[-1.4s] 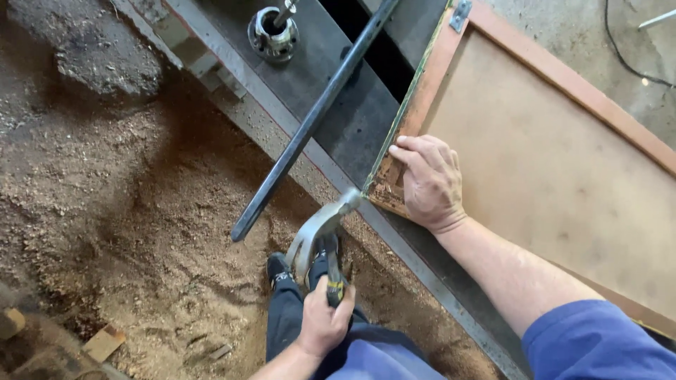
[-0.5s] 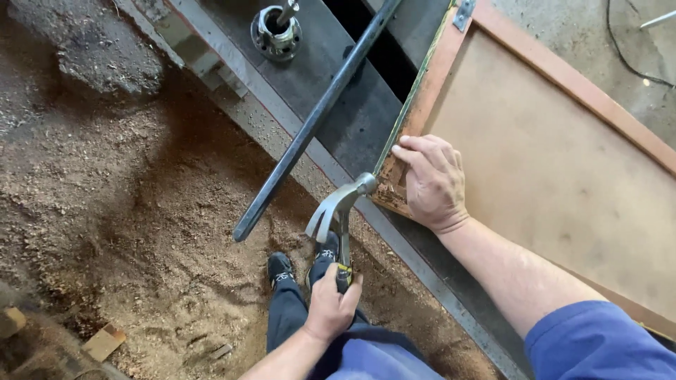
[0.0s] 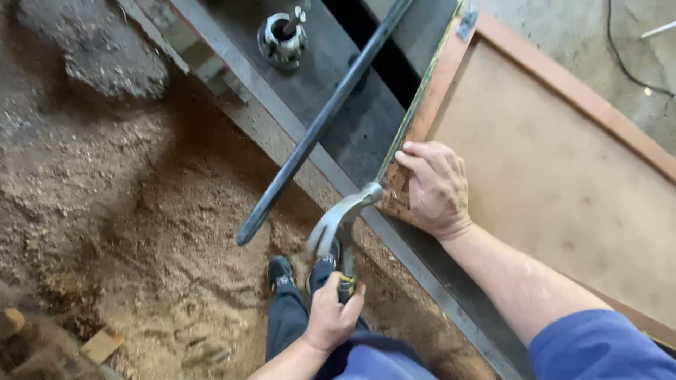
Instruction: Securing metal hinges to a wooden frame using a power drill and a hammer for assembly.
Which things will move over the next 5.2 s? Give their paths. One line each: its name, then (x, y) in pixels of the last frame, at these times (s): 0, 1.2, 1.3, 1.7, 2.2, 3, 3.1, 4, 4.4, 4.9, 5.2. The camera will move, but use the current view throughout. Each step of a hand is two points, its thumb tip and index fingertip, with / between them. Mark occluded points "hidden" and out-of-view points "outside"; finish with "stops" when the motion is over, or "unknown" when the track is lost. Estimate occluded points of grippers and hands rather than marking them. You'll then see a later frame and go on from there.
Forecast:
left hand: (361, 288)/(348, 294) (359, 282)/(347, 286) (357, 283)/(344, 290) (359, 284)/(345, 289) (356, 282)/(341, 290) (356, 281)/(343, 289) (359, 283)/(347, 290) (356, 279)/(345, 283) (354, 280)/(342, 285) stops

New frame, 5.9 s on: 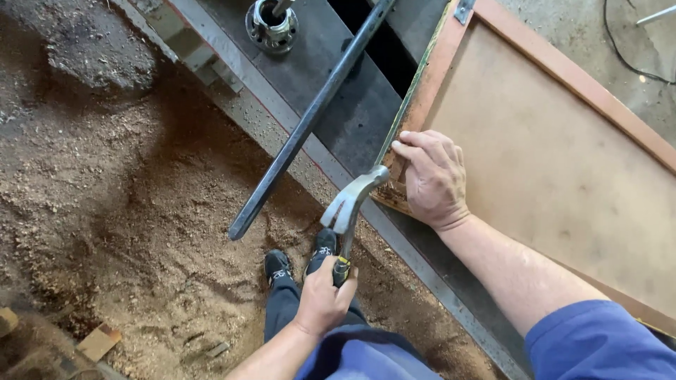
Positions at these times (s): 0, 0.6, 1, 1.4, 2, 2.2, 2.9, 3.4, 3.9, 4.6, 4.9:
steel claw hammer with black and yellow grip: (348, 218) (337, 226) (346, 226) (350, 222) (339, 229) (347, 229) (338, 225) (353, 222) (352, 224) (348, 232) (347, 233)
left hand: (353, 277)/(344, 279) (348, 277)/(337, 282) (351, 275)/(339, 281) (349, 275)/(339, 277) (346, 274)/(333, 282) (344, 278)/(334, 276) (335, 274)/(326, 271) (339, 265)/(329, 262) (336, 273)/(325, 269) stops

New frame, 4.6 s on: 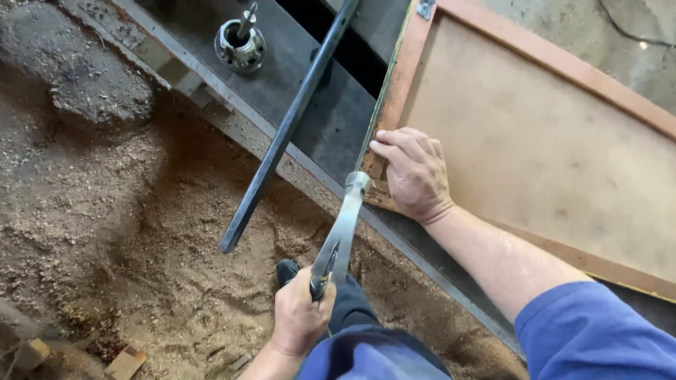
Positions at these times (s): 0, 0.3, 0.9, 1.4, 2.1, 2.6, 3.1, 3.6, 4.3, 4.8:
steel claw hammer with black and yellow grip: (339, 232) (338, 233) (340, 230) (341, 226) (324, 227) (304, 272) (289, 295) (290, 314) (299, 303) (298, 306)
left hand: (327, 282)/(322, 273) (328, 278)/(319, 275) (329, 276)/(319, 279) (327, 278)/(317, 280) (322, 285)/(308, 285) (300, 333)/(288, 330) (286, 366)/(270, 356) (277, 376)/(261, 372) (268, 373)/(253, 357) outside/(255, 367)
right hand: (390, 153)/(373, 143) (392, 152)/(373, 143) (390, 152)/(374, 144) (389, 153)/(373, 144) (391, 154)/(374, 146) (392, 158)/(374, 147) (393, 163)/(374, 150) (396, 176)/(376, 153) (399, 176)/(384, 151) (404, 174)/(388, 151)

